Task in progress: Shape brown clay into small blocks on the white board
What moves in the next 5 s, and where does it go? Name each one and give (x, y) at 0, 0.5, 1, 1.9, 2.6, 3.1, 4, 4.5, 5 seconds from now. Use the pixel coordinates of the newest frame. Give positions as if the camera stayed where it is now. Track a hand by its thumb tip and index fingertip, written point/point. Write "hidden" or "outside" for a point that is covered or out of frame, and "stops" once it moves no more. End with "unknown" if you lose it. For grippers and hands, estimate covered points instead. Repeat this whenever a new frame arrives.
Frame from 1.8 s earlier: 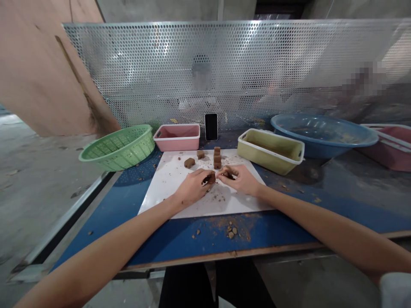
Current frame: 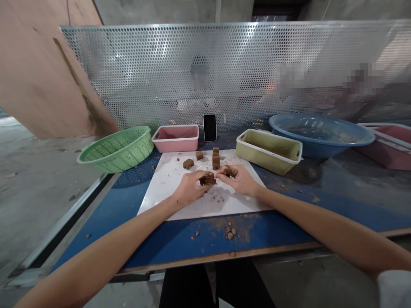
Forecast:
right hand: (216, 176)/(216, 179) (216, 176)/(216, 179) (215, 177)/(215, 181) (217, 186)/(213, 186) (222, 183)/(209, 182) (216, 177)/(215, 183) (219, 185)/(211, 183) (217, 190)/(210, 187) (218, 191)/(211, 189)

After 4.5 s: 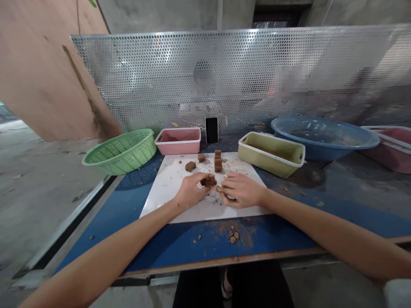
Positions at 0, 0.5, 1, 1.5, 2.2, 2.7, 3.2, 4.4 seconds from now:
right hand: (219, 193)/(213, 190) (221, 194)/(213, 191) (210, 188)/(222, 185) (211, 185)/(225, 186) (213, 185)/(220, 185) (212, 188)/(219, 185) (212, 185)/(212, 184) (216, 184)/(212, 181)

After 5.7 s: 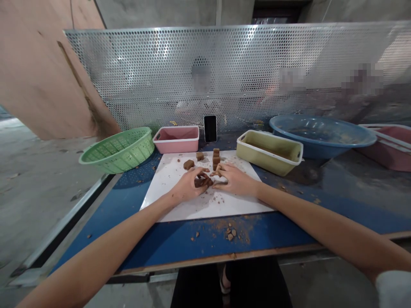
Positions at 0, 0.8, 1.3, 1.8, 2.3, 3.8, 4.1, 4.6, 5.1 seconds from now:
right hand: (212, 187)/(212, 178) (212, 189)/(217, 187) (214, 184)/(211, 175) (211, 181)/(212, 175) (211, 180)/(213, 179) (216, 184)/(213, 185) (217, 185)/(215, 188) (214, 175)/(213, 180) (212, 177)/(214, 182)

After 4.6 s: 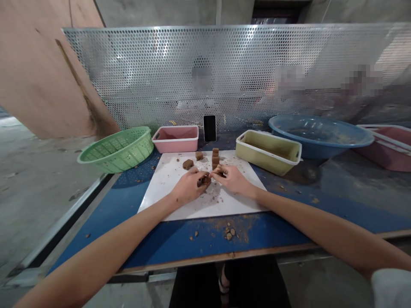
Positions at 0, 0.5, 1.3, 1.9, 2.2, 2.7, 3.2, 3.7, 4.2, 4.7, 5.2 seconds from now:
left hand: (207, 183)/(208, 181) (207, 182)/(208, 180) (206, 183)/(207, 182) (206, 191)/(213, 173) (206, 191)/(216, 170) (207, 189)/(208, 170) (207, 190)/(207, 170) (208, 188)/(206, 171) (208, 188)/(206, 170) (208, 188)/(207, 176) (206, 188)/(206, 175)
right hand: (213, 175)/(212, 180) (211, 177)/(213, 182) (213, 175)/(215, 180) (218, 169)/(221, 176) (216, 170)/(219, 176) (214, 189)/(211, 192) (210, 190)/(210, 192) (209, 191)/(209, 193) (210, 180)/(208, 178) (210, 178)/(210, 181) (214, 176)/(214, 179)

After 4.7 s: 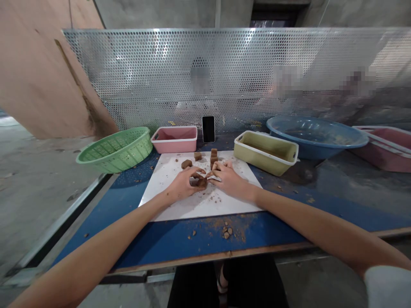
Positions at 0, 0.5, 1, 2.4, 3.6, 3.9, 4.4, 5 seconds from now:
left hand: (206, 188)/(205, 176) (205, 188)/(205, 175) (206, 183)/(203, 172) (207, 186)/(207, 177) (208, 188)/(208, 178) (206, 183)/(206, 176) (203, 181)/(205, 171) (202, 180)/(204, 169)
right hand: (208, 178)/(209, 181) (212, 176)/(212, 179) (211, 180)/(211, 177) (214, 175)/(213, 177) (217, 175)/(211, 177) (217, 182)/(203, 172) (220, 185)/(206, 173) (220, 186)/(206, 173)

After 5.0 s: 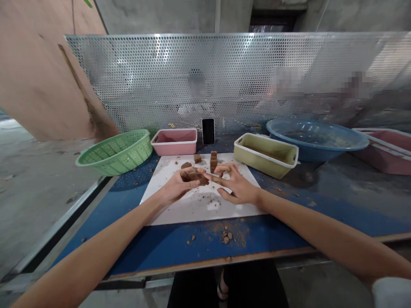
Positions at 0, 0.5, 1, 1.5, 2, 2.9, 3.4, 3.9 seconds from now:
left hand: (202, 183)/(204, 172) (205, 187)/(205, 170) stops
right hand: (220, 189)/(205, 176) (219, 178)/(207, 172) (212, 183)/(210, 185) (210, 183)/(208, 180) (208, 187)/(206, 184) (207, 189)/(205, 185) (205, 189)/(202, 181) (205, 188)/(205, 186)

